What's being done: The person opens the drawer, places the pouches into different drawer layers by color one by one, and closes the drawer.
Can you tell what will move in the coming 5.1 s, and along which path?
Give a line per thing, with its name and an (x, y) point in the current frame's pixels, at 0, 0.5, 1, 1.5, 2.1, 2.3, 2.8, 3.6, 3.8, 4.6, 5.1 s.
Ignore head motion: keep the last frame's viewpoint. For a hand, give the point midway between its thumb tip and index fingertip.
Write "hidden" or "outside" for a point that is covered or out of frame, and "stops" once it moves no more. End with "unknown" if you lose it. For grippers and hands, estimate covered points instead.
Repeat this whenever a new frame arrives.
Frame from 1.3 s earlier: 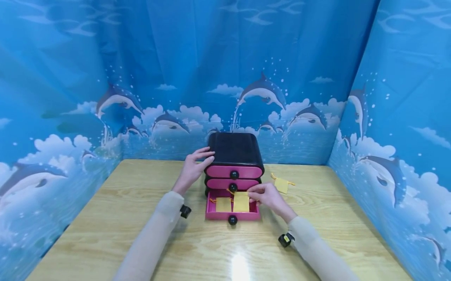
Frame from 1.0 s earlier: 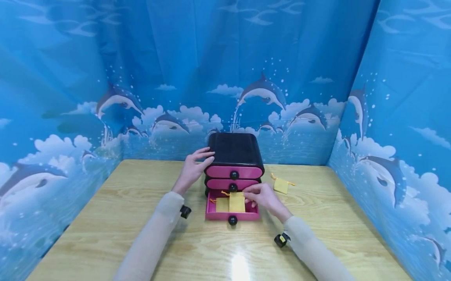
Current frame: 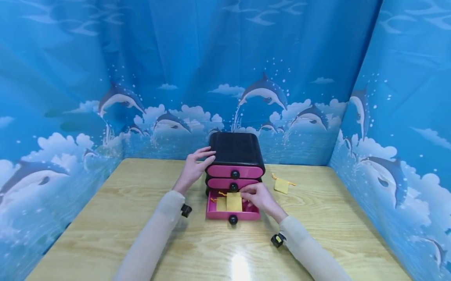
right hand: (239, 195) (238, 196) (242, 193) (247, 191) (255, 189) (256, 189) (262, 189) (280, 183) (282, 181) (282, 185) (282, 188)

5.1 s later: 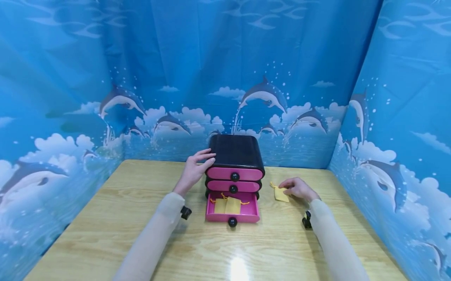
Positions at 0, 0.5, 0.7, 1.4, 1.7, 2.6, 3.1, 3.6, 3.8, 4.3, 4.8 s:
yellow drawstring pouch: (281, 194) (280, 195) (279, 195) (278, 200) (276, 203) (264, 201) (255, 203) (250, 204) (247, 205) (239, 205) (238, 205)
right hand: (282, 190) (280, 189) (280, 189) (276, 193) (274, 195) (264, 193) (257, 196) (253, 198) (251, 198) (243, 200) (244, 196)

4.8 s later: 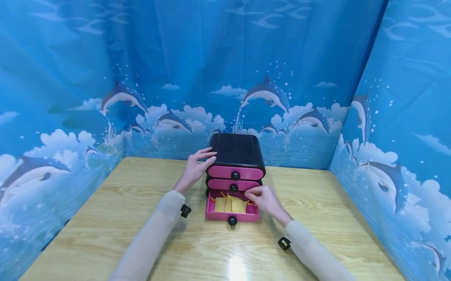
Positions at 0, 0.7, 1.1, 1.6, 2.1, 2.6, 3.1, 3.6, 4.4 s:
yellow drawstring pouch: (239, 205) (239, 205) (239, 205) (239, 205) (239, 205) (240, 202) (239, 197) (239, 195) hidden
pink drawer with black knob: (233, 210) (233, 210) (233, 210) (233, 210) (233, 210) (233, 208) (233, 204) (233, 201) (232, 199)
right hand: (244, 195) (240, 201) (234, 210) (229, 218) (228, 223) (229, 220) (228, 212) (229, 208) (230, 204)

